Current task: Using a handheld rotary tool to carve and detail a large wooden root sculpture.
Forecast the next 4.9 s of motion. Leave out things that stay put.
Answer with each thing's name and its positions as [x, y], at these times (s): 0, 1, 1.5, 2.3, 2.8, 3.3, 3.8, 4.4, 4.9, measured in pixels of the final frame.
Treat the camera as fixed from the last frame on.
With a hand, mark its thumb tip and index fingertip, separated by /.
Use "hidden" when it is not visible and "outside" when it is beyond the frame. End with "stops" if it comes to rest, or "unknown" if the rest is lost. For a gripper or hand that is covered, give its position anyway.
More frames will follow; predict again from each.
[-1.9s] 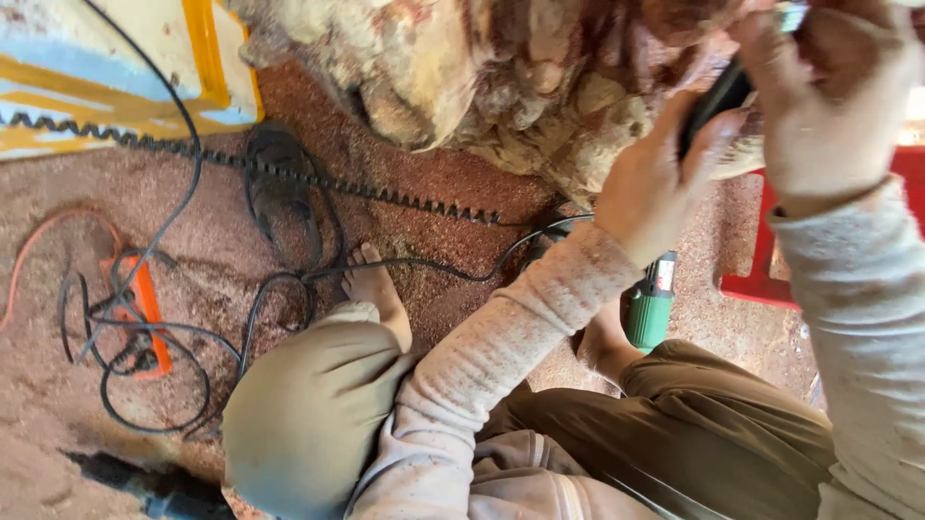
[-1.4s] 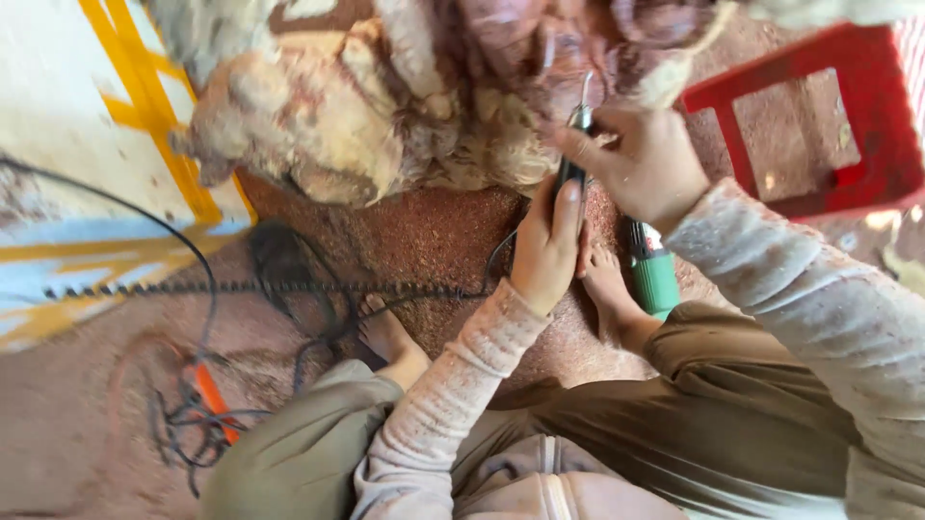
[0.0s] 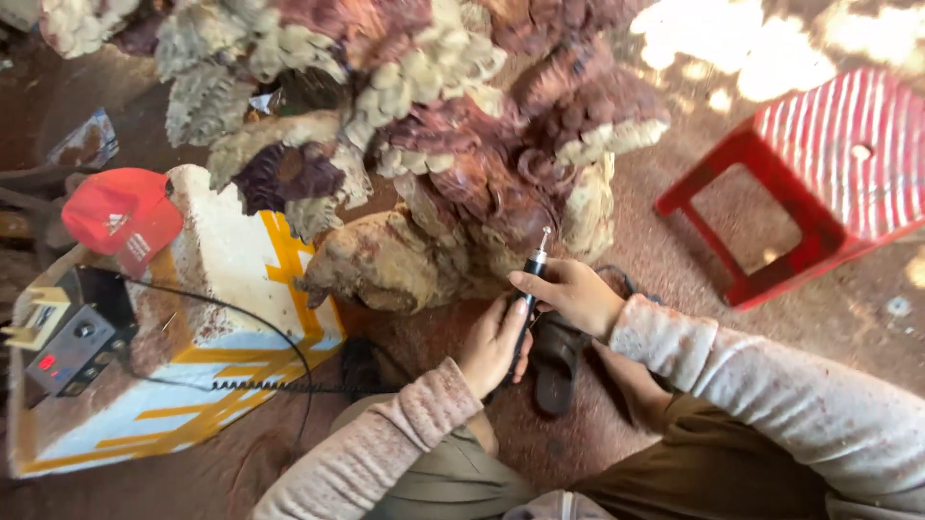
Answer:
black handheld rotary carving tool: [523, 303] [507, 264] [503, 263] [530, 164] [525, 160] [528, 160] [531, 151] [542, 145] [545, 149]
left hand: [521, 301]/[530, 321] [502, 242]/[525, 255] [494, 244]/[518, 261] [526, 142]/[544, 149] [526, 138]/[541, 147] [531, 139]/[544, 145] [535, 136]/[544, 140] [541, 132]/[550, 131] [543, 132]/[554, 133]
right hand: [516, 279]/[530, 296] [491, 202]/[501, 236] [491, 208]/[502, 244] [534, 90]/[527, 130] [528, 90]/[527, 135] [531, 91]/[524, 129] [534, 80]/[515, 113] [544, 78]/[534, 114] [547, 82]/[537, 115]

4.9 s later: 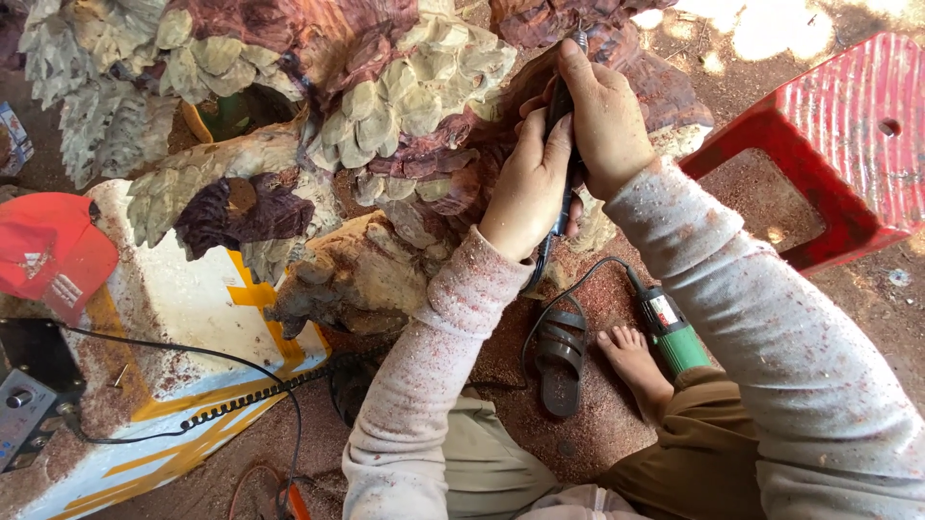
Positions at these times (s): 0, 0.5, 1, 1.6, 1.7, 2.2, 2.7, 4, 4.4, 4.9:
black handheld rotary carving tool: [565, 142] [571, 139] [612, 142] [627, 132] [631, 130] [622, 143] [638, 138] [632, 129] [630, 132] [633, 124]
left hand: [569, 123]/[576, 120] [569, 120]/[587, 117] [624, 139]/[625, 118] [647, 137]/[641, 114] [648, 136]/[641, 110] [647, 156]/[637, 124] [655, 152]/[650, 123] [650, 145]/[645, 134] [649, 147]/[635, 129] [649, 139]/[631, 115]
right hand: [572, 49]/[554, 94] [572, 43]/[554, 88] [587, 47]/[575, 85] [602, 41]/[588, 81] [605, 38]/[590, 79] [600, 56]/[587, 99] [635, 49]/[614, 83] [631, 45]/[609, 85] [625, 48]/[603, 96] [633, 33]/[606, 83]

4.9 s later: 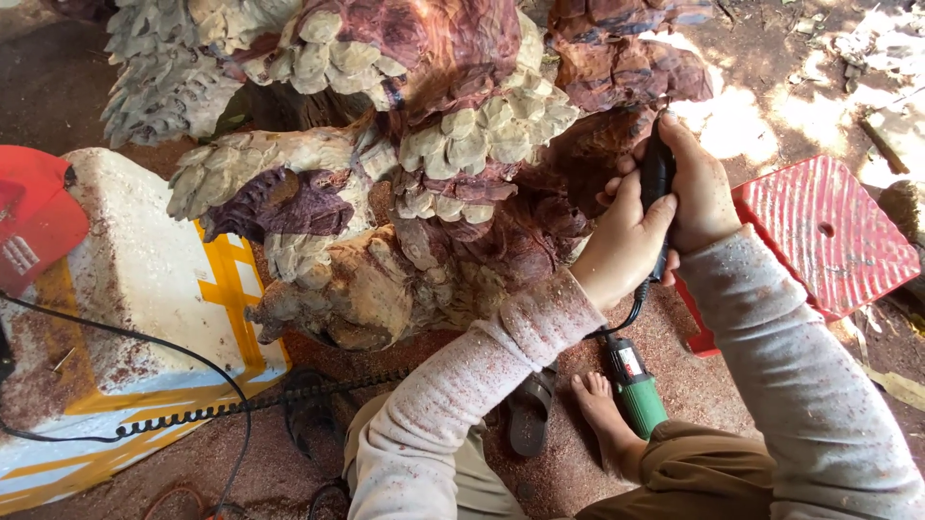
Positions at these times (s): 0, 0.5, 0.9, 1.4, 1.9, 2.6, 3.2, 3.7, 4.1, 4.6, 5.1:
black handheld rotary carving tool: [658, 188] [651, 185] [646, 188] [639, 193] [628, 198] [617, 200] [608, 202] [604, 204] [603, 205] [597, 221] [513, 267]
left hand: [672, 201]/[654, 181] [662, 201]/[655, 186] [658, 199]/[651, 187] [653, 202]/[644, 187] [647, 204]/[637, 182] [632, 208]/[622, 181] [622, 208]/[618, 185] [617, 212]/[614, 188] [617, 216]/[609, 190] [615, 239]/[607, 201] [522, 285]/[525, 263]
right hand: [667, 114]/[639, 151] [662, 117]/[634, 151] [659, 117]/[632, 151] [657, 122]/[631, 157] [644, 123]/[619, 163] [626, 125]/[602, 165] [605, 137]/[586, 170] [604, 136]/[583, 170] [601, 141]/[586, 175] [600, 156]/[582, 194] [511, 212]/[501, 241]

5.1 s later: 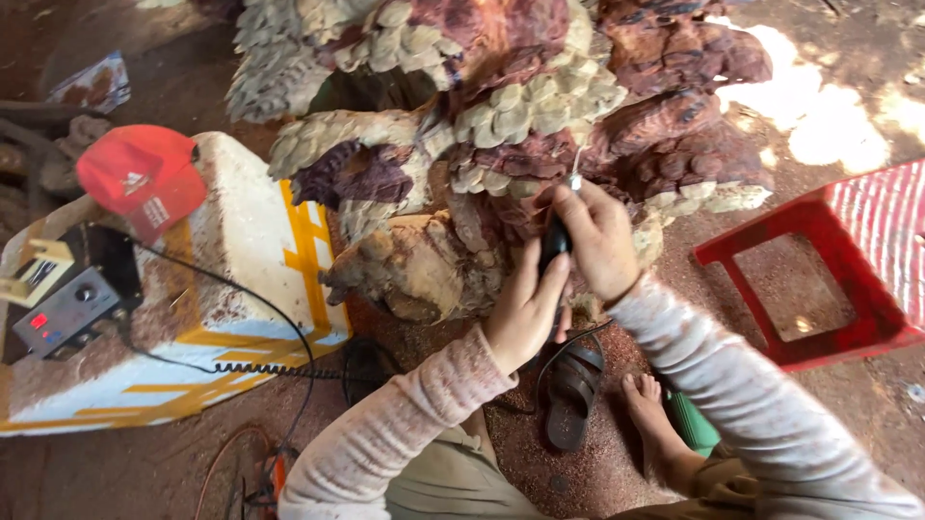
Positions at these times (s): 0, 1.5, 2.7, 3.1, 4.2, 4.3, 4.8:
black handheld rotary carving tool: [555, 243] [497, 239] [507, 253] [499, 236] [470, 216] [474, 222] [580, 204]
left hand: [562, 259]/[567, 243] [499, 250]/[504, 249] [511, 265]/[517, 265] [501, 247]/[507, 255] [463, 224]/[475, 205] [464, 220]/[479, 195] [578, 208]/[593, 169]
right hand: [555, 190]/[545, 218] [492, 191]/[509, 223] [493, 215]/[513, 246] [496, 192]/[513, 230] [448, 184]/[463, 206] [449, 182]/[471, 202] [556, 152]/[525, 135]

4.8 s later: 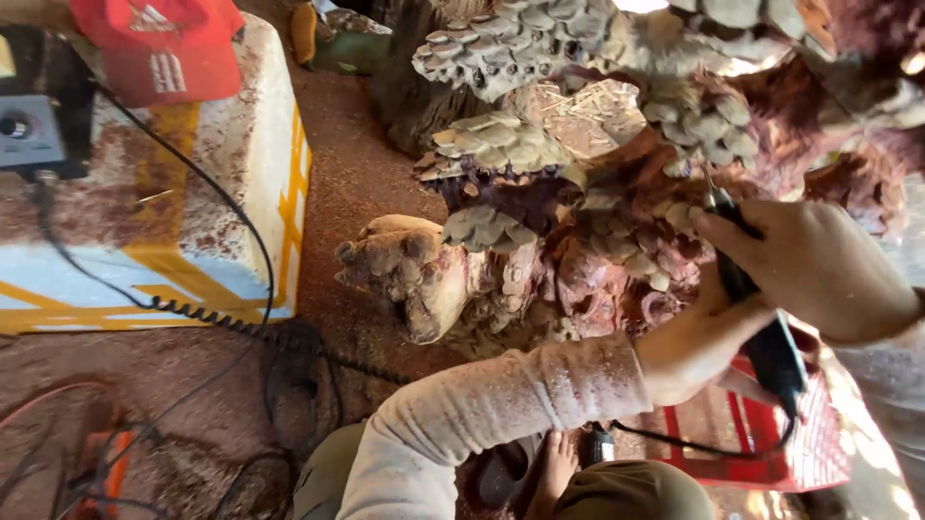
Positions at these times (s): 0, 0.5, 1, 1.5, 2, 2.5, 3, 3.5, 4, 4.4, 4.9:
black handheld rotary carving tool: [752, 296] [765, 274] [766, 278] [765, 285] [761, 275] [765, 273] [770, 283] [670, 246] [720, 248] [764, 298] [790, 325]
left hand: [790, 307]/[768, 266] [796, 286]/[787, 247] [794, 288]/[784, 243] [794, 285]/[769, 245] [786, 291]/[763, 242] [791, 291]/[765, 249] [797, 297]/[767, 248] [722, 245]/[719, 255] [763, 252]/[753, 250] [815, 292]/[782, 268] [835, 329]/[823, 299]
right hand: [731, 235]/[702, 206] [721, 207]/[765, 237] [722, 214]/[758, 230] [720, 219]/[743, 213] [724, 213]/[756, 235] [729, 210]/[753, 222] [732, 216]/[752, 224] [637, 184]/[642, 188] [668, 175]/[680, 183] [708, 217]/[730, 239] [739, 235]/[745, 246]

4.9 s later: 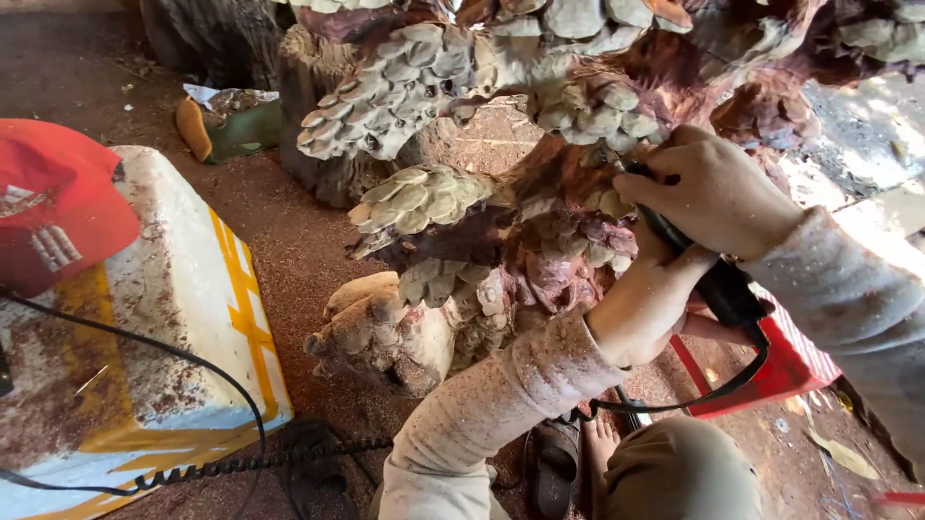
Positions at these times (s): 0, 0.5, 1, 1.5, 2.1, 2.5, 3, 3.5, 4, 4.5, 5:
black handheld rotary carving tool: [691, 251] [583, 322] [540, 293] [486, 258] [499, 299] [499, 309] [503, 304] [508, 307] [506, 304] [486, 313] [513, 314]
left hand: [721, 243]/[712, 220] [602, 348]/[589, 292] unknown
right hand: [622, 185]/[636, 193] [570, 272]/[570, 282] [481, 229]/[453, 201] [565, 210]/[531, 226] [549, 225]/[516, 247] [546, 236]/[510, 248] [550, 230]/[521, 214] [550, 227]/[517, 211] [539, 227]/[509, 210] [514, 252]/[501, 228] [549, 235]/[522, 226]

